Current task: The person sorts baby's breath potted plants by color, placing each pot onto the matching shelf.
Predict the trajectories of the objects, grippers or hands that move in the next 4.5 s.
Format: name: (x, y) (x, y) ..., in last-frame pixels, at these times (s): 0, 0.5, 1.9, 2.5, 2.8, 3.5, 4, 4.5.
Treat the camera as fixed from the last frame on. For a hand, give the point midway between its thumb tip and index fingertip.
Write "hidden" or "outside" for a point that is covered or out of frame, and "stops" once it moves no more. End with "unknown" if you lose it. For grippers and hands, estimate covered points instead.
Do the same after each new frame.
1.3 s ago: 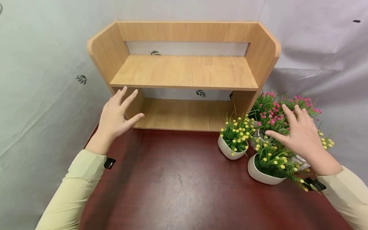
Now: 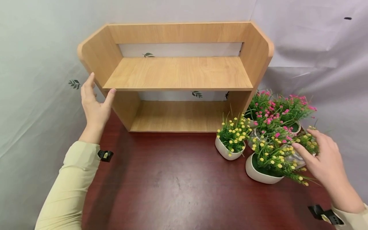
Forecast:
yellow baby's breath in smooth oval cream pot: (267, 165) (267, 165) (267, 165) (267, 165) (266, 164) (266, 162) (268, 157) (268, 150)
left hand: (98, 80) (90, 78) (94, 78) stops
right hand: (305, 135) (313, 149) (279, 175) (271, 174) (272, 174) (276, 170) (280, 165) (277, 159)

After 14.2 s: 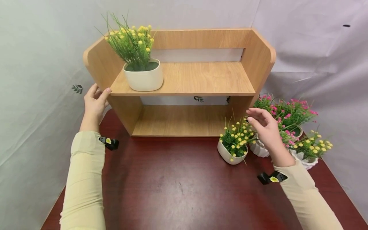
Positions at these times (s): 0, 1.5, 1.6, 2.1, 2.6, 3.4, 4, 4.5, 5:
yellow baby's breath in smooth oval cream pot: (234, 146) (234, 146) (234, 146) (234, 146) (234, 146) (230, 144) (224, 144) (223, 145) (221, 142)
right hand: (248, 113) (255, 145) (255, 146) (248, 151) (238, 152) (236, 152) (232, 153) (231, 152) (231, 149)

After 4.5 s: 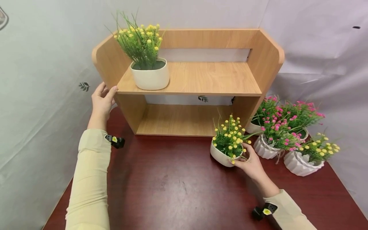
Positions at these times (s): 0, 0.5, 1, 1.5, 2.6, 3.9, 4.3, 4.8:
yellow baby's breath in smooth oval cream pot: (228, 146) (227, 142) (224, 130) (222, 121) (216, 98) (203, 70) (197, 67) (193, 65)
right hand: (235, 153) (236, 149) (234, 137) (233, 126) (225, 104) (210, 76) (206, 74) (201, 70)

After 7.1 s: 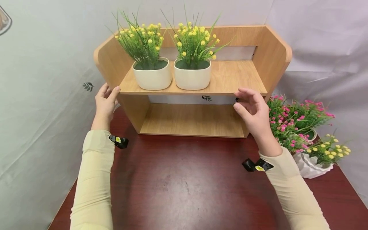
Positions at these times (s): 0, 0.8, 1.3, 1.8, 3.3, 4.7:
right hand: (236, 95) (265, 115) (289, 124) (318, 130) (359, 162) (322, 160)

